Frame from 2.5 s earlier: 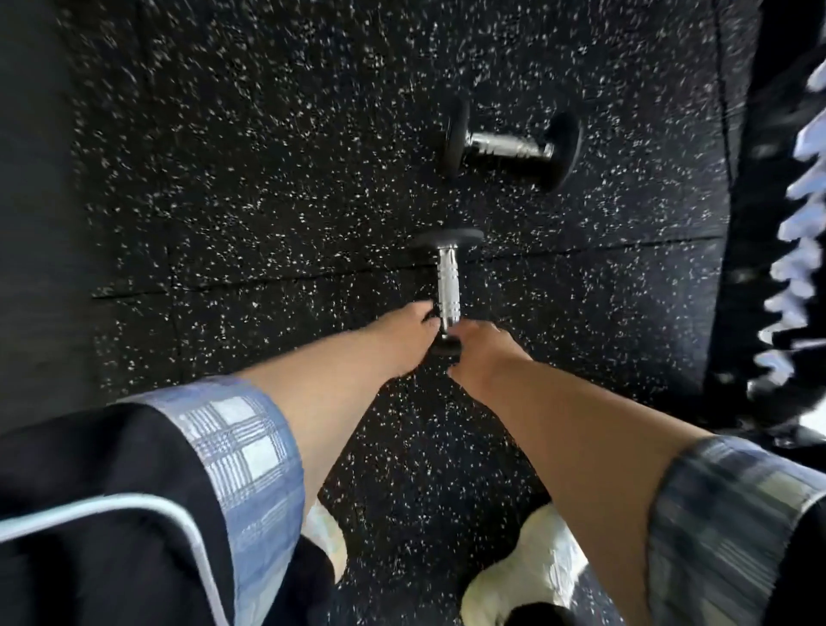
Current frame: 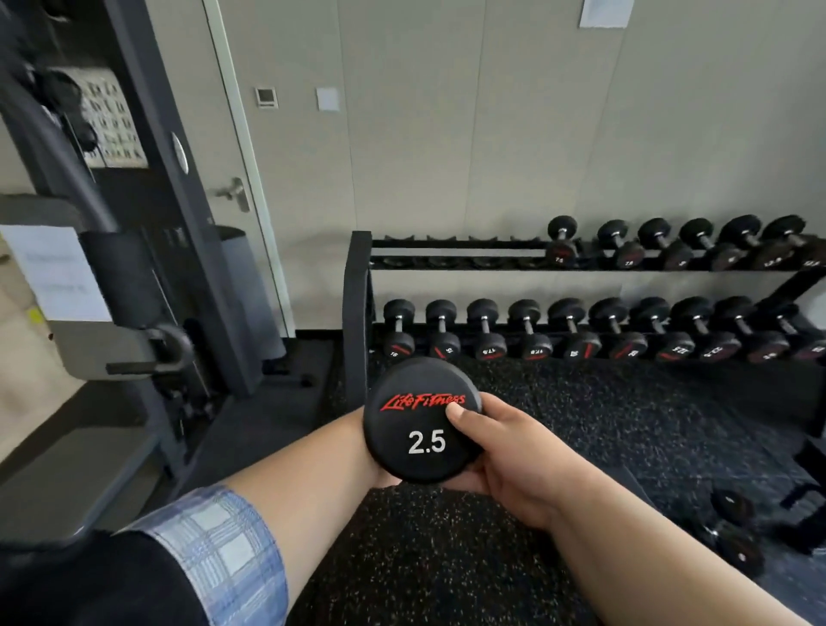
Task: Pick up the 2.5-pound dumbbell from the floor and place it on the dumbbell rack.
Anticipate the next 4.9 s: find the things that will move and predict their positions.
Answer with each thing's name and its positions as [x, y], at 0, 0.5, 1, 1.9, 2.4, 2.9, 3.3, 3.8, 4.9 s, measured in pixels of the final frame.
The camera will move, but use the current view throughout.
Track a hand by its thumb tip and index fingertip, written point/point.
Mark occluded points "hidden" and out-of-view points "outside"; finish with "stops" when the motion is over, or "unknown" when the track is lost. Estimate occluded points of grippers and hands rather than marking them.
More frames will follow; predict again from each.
black 2.5-pound dumbbell: [422, 418] [367, 251] [396, 217] [401, 192] [397, 212] [398, 225] [400, 218] [411, 199] hidden
right hand: [447, 409]/[434, 402] [397, 268]/[389, 279] [406, 233]/[405, 238] [408, 219]/[410, 218] [404, 239]/[404, 238] [407, 251]/[406, 250] [426, 227]/[430, 233] [511, 235]/[514, 242] [412, 370]/[404, 397]

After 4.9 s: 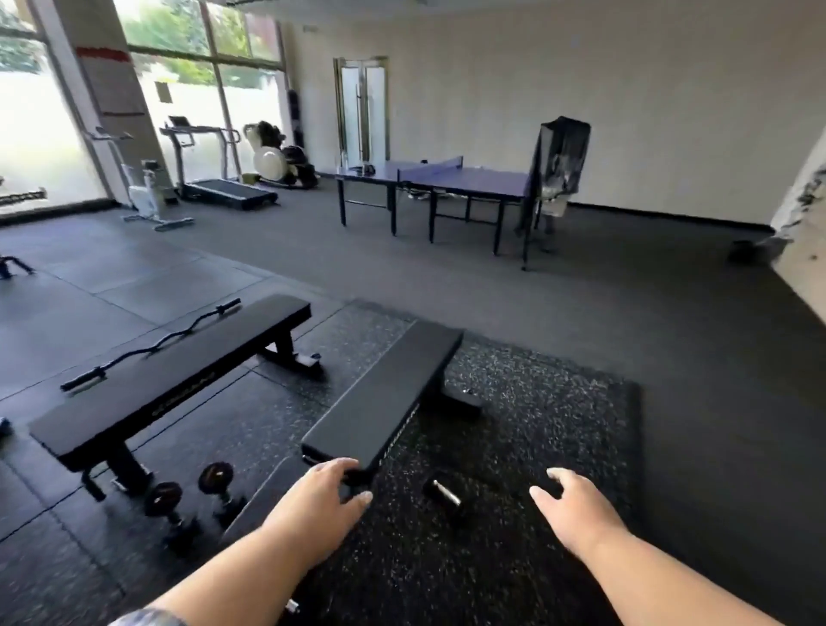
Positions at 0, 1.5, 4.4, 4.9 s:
black 2.5-pound dumbbell: [447, 493] [447, 493] [352, 358] hidden
left hand: [372, 492]/[355, 456] [442, 459]/[432, 461] [294, 355]/[299, 381] unknown
right hand: [531, 486]/[545, 470] [463, 453]/[463, 450] [356, 366]/[368, 376] unknown

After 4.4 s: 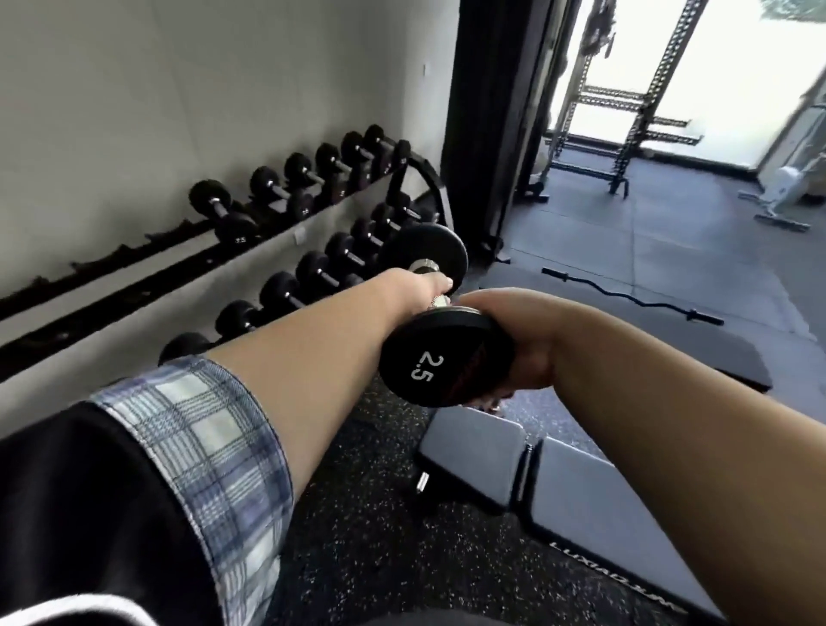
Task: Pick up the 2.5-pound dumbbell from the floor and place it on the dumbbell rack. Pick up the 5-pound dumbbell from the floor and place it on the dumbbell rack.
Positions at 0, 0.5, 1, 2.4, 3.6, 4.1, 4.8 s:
black 2.5-pound dumbbell: [438, 310] outside outside [3, 276] outside hidden hidden
left hand: [450, 276]/[440, 303] outside outside [33, 289]/[36, 295] [91, 226]/[86, 221] [189, 284]/[206, 274] [345, 323]/[355, 310]
right hand: [440, 325]/[436, 345] outside outside [61, 302]/[43, 310] [154, 230]/[178, 231] [246, 317]/[280, 323] [388, 371]/[418, 377]

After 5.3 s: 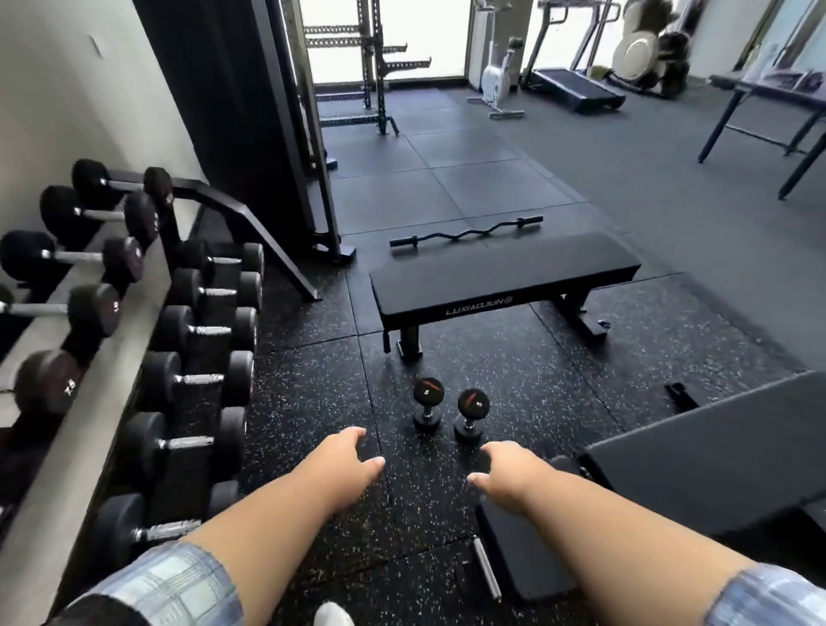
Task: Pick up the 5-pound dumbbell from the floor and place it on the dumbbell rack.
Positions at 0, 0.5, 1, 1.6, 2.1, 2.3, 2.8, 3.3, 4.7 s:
black 5-pound dumbbell: [427, 404] [427, 404] [427, 404] [430, 399] [419, 375] [408, 340] [376, 230] [274, 226] outside
left hand: [382, 458]/[361, 428] [358, 352]/[350, 340] [406, 359]/[399, 355] [423, 385]/[419, 390] [410, 350]/[409, 364] [392, 313]/[396, 332] [361, 195]/[360, 228] [202, 214]/[254, 230] outside
right hand: [468, 476]/[486, 450] [411, 388]/[433, 380] [439, 365]/[447, 368] [429, 390]/[437, 398] [417, 366]/[424, 370] [406, 330]/[413, 335] [377, 220]/[371, 224] [270, 204]/[266, 214] outside

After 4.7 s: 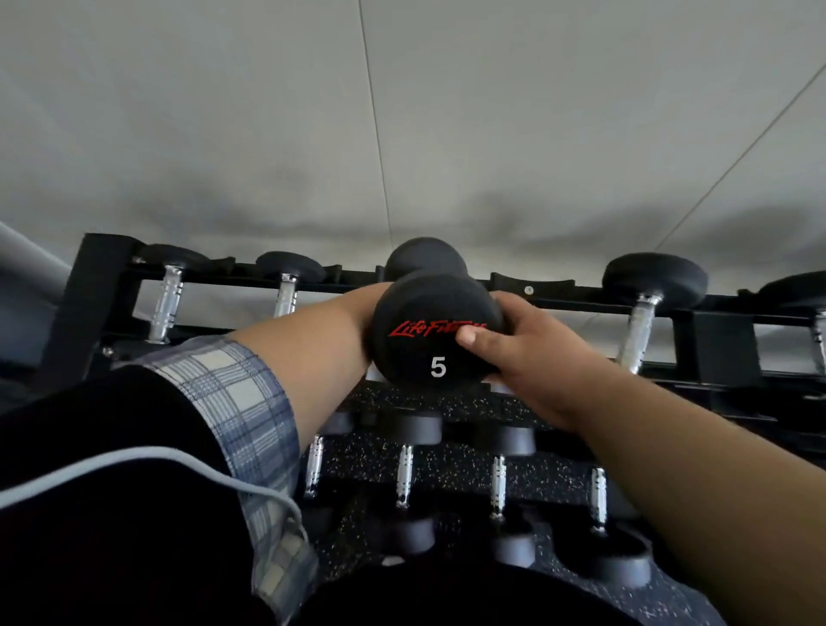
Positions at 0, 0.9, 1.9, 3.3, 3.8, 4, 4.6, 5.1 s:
black 5-pound dumbbell: [432, 314] [408, 324] [419, 295] stops
left hand: [425, 300]/[443, 304] [431, 319]/[417, 322] [603, 334]/[620, 294] unknown
right hand: [451, 333]/[454, 309] [419, 396]/[423, 372] [701, 429]/[779, 424] unknown

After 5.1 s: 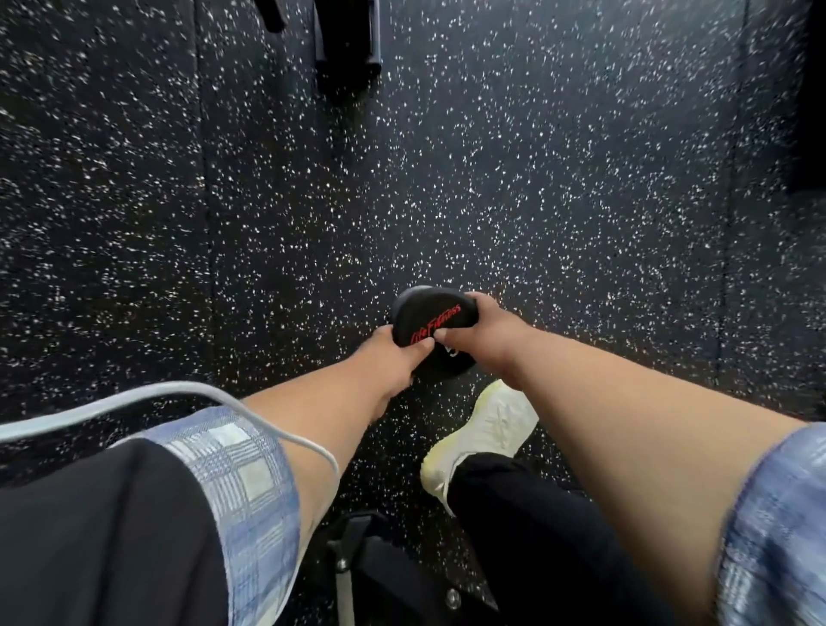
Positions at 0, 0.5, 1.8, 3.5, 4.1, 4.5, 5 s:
black 5-pound dumbbell: [435, 332] [403, 351] hidden hidden hidden hidden hidden
left hand: [428, 343]/[424, 339] [364, 378]/[353, 357] unknown
right hand: [436, 335]/[457, 302] [383, 380]/[442, 304] unknown

